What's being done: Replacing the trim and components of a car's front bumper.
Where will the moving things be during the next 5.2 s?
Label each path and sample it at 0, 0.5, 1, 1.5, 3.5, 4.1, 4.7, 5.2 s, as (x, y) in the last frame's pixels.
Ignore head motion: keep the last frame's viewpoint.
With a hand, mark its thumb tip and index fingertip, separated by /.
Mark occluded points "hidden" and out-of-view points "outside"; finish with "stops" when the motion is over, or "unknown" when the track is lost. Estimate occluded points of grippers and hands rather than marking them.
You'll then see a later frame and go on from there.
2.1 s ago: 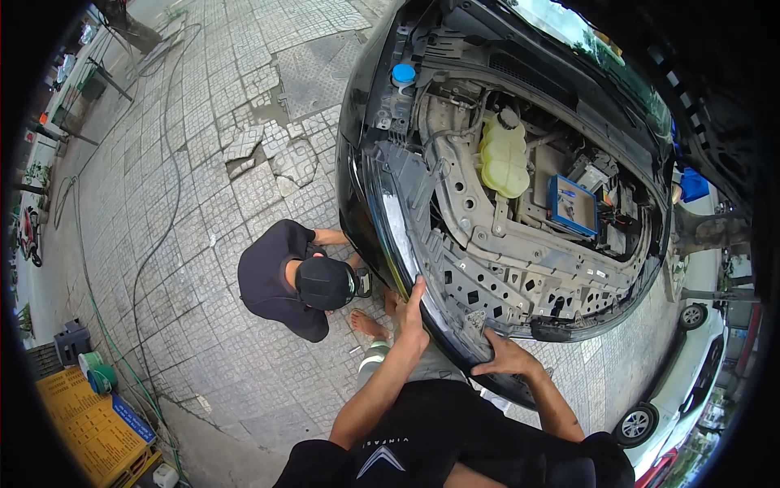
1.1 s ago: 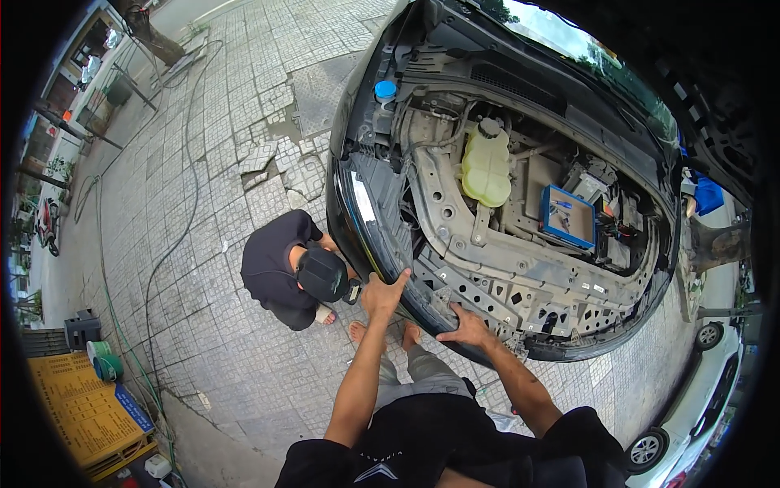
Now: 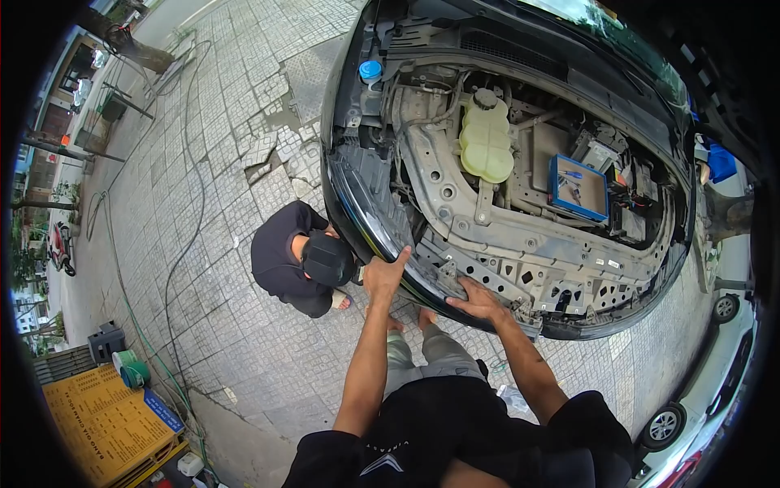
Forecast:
black LED light bar assembly: (392, 250) (390, 254) (390, 253) (380, 248) (482, 309) (497, 311) (481, 297) (485, 294)
left hand: (408, 250)/(381, 265) (407, 258)/(380, 272) (402, 248)/(376, 263) (391, 246)/(368, 253) (456, 310)/(482, 277) (479, 314)/(504, 283) (492, 298)/(498, 269) (498, 295)/(501, 270)
right hand: (448, 303)/(459, 280) (445, 311)/(458, 286) (441, 301)/(455, 276) (429, 290)/(446, 272) (520, 318)/(525, 312) (515, 330)/(521, 326) (391, 441)/(386, 443) (435, 362)/(431, 358)

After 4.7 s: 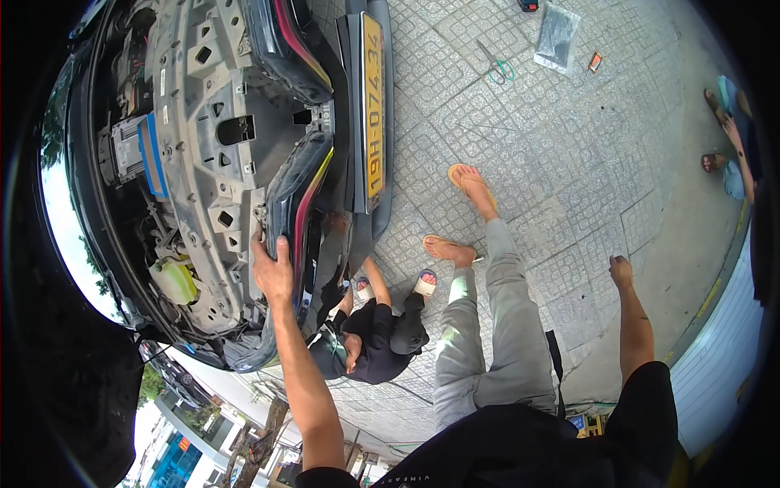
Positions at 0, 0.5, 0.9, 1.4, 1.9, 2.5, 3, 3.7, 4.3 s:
black LED light bar assembly: (284, 250) (272, 256) (254, 270) (270, 268) stops
left hand: (275, 243)/(248, 237) (260, 248)/(244, 237) (242, 260)/(237, 264) (270, 208)/(240, 210) (315, 23)/outside (307, 29)/outside (305, 13)/outside outside/(270, 1) outside/(277, 8)
right hand: (598, 253)/(601, 257) (452, 224)/(452, 222) (532, 216)/(527, 219) (580, 199)/(577, 201) (572, 203)/(563, 208) (553, 210)/(547, 217) (539, 78)/(540, 82) outside outside

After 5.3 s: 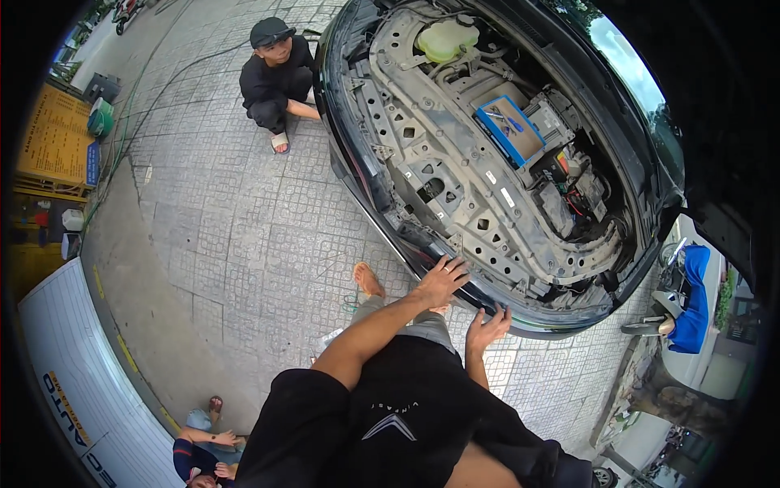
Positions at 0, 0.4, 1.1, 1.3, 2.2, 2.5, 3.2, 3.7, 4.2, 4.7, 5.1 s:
black LED light bar assembly: (335, 110) (335, 110) (333, 109) (340, 94) (348, 132) (351, 101) (362, 47) (394, 78) (388, 115) (383, 124) (389, 132)
left hand: (451, 298)/(469, 273) (310, 274)/(296, 263) (309, 348)/(308, 351) (271, 274)/(267, 274) (360, 141)/(371, 130) (350, 118)/(366, 104) (339, 80)/(355, 71) (350, 96)/(368, 86) (364, 145)/(375, 117) (363, 154)/(380, 130) (365, 167)/(398, 137)
right hand: (483, 309)/(499, 303) (413, 244)/(426, 226) (368, 206)/(401, 187) (370, 207)/(398, 190) (400, 260)/(419, 264) (401, 246)/(433, 243) (395, 255)/(417, 250) (368, 211)/(390, 195) (374, 192)/(406, 193) (379, 192)/(410, 189) (388, 191)/(413, 190)

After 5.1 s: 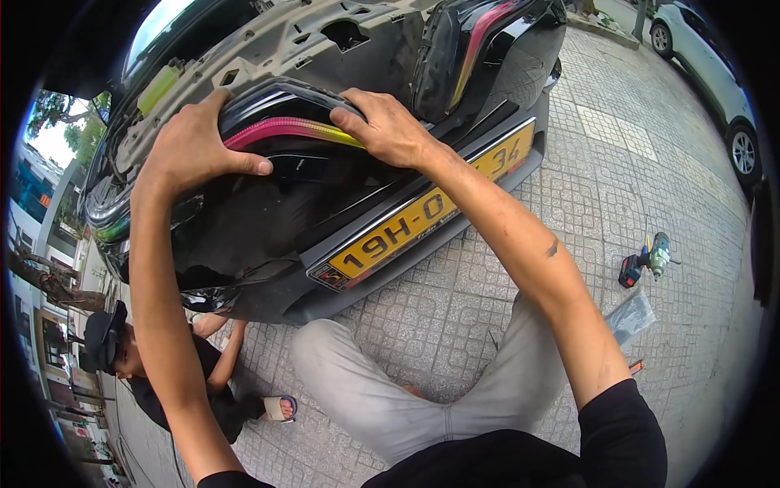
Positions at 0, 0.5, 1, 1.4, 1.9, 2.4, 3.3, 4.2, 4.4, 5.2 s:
black LED light bar assembly: (219, 134) (215, 139) (221, 131) (217, 138) (183, 170) (191, 169) (202, 147) (192, 150) stops
left hand: (263, 174)/(223, 96) (265, 175)/(228, 101) (254, 177)/(230, 99) (252, 182)/(222, 109) (148, 180)/(144, 196) (153, 166)/(156, 185) (134, 181)/(141, 173) (127, 183)/(135, 175) stops
right hand: (326, 117)/(343, 106) (333, 129)/(347, 107) (321, 131)/(343, 112) (330, 135)/(350, 110) (328, 133)/(345, 113) (348, 119)/(358, 106) (340, 114)/(354, 112) (328, 118)/(344, 109) (326, 119)/(345, 112) (321, 124)/(341, 114)

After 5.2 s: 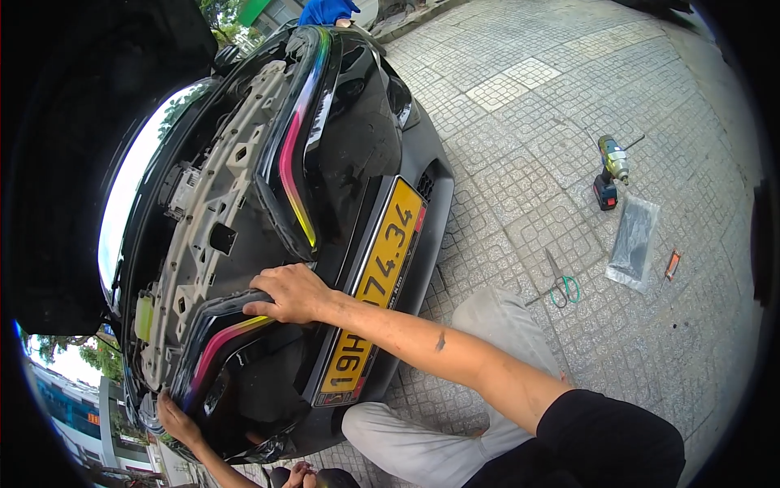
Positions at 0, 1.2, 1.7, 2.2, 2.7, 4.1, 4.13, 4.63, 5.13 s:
black LED light bar assembly: (191, 360) (188, 352) (198, 342) (221, 391) (183, 421) (189, 428) (187, 427) (185, 424) (179, 419)
small metal bolt: hidden hidden hidden hidden hidden hidden hidden (157, 249) (227, 321)
left hand: (162, 395)/(163, 388) (159, 397)/(156, 388) (163, 390)/(163, 381) (171, 407)/(178, 401) (200, 405)/(201, 396) (203, 428)/(214, 426) (202, 427)/(212, 425) (200, 420)/(209, 417) (194, 406)/(201, 400)
right hand: (248, 313)/(262, 289) (308, 170)/(302, 208) (596, 330)/(593, 340) (558, 205)/(555, 211) (210, 216)/(220, 213) (209, 248)/(210, 246) (206, 247)/(207, 245) (158, 250)/(159, 246) (229, 318)/(226, 318)

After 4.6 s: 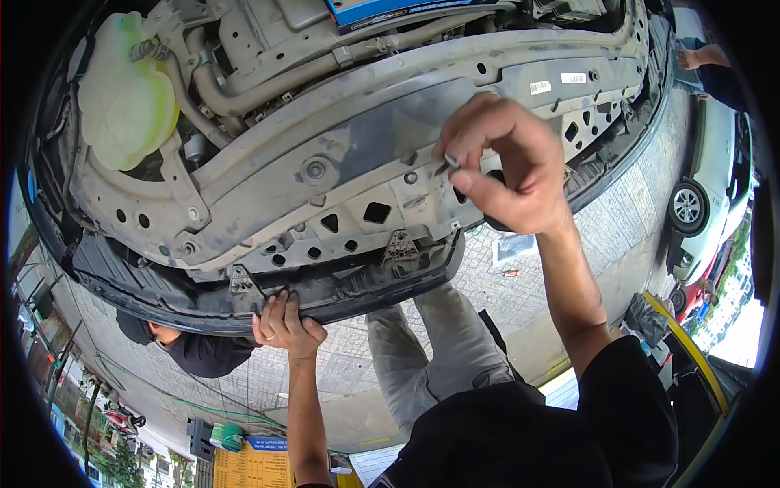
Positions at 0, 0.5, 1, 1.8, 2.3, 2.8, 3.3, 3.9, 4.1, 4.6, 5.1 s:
black LED light bar assembly: (244, 311) (244, 317) (232, 317) (221, 314) (250, 298) stops
small metal bolt: (448, 163) (403, 230) hidden hidden hidden hidden hidden hidden hidden hidden hidden
dark bolt with washer: hidden hidden hidden hidden outside outside outside outside outside outside (326, 324)
left hand: (307, 316)/(291, 296) (306, 307)/(292, 285) (306, 306)/(295, 286) (302, 312)/(292, 298) (329, 75)/(321, 62) outside outside outside outside outside (309, 319)/(324, 308)
right hand: (447, 167)/(446, 147) (416, 238)/(413, 235) (414, 235)/(410, 230) (412, 254)/(405, 239) (414, 252)/(406, 244) (406, 260)/(405, 252) (405, 262)/(399, 254) (399, 260)/(393, 252) (398, 263)/(392, 253) (405, 250)/(398, 245) (344, 316)/(317, 297)

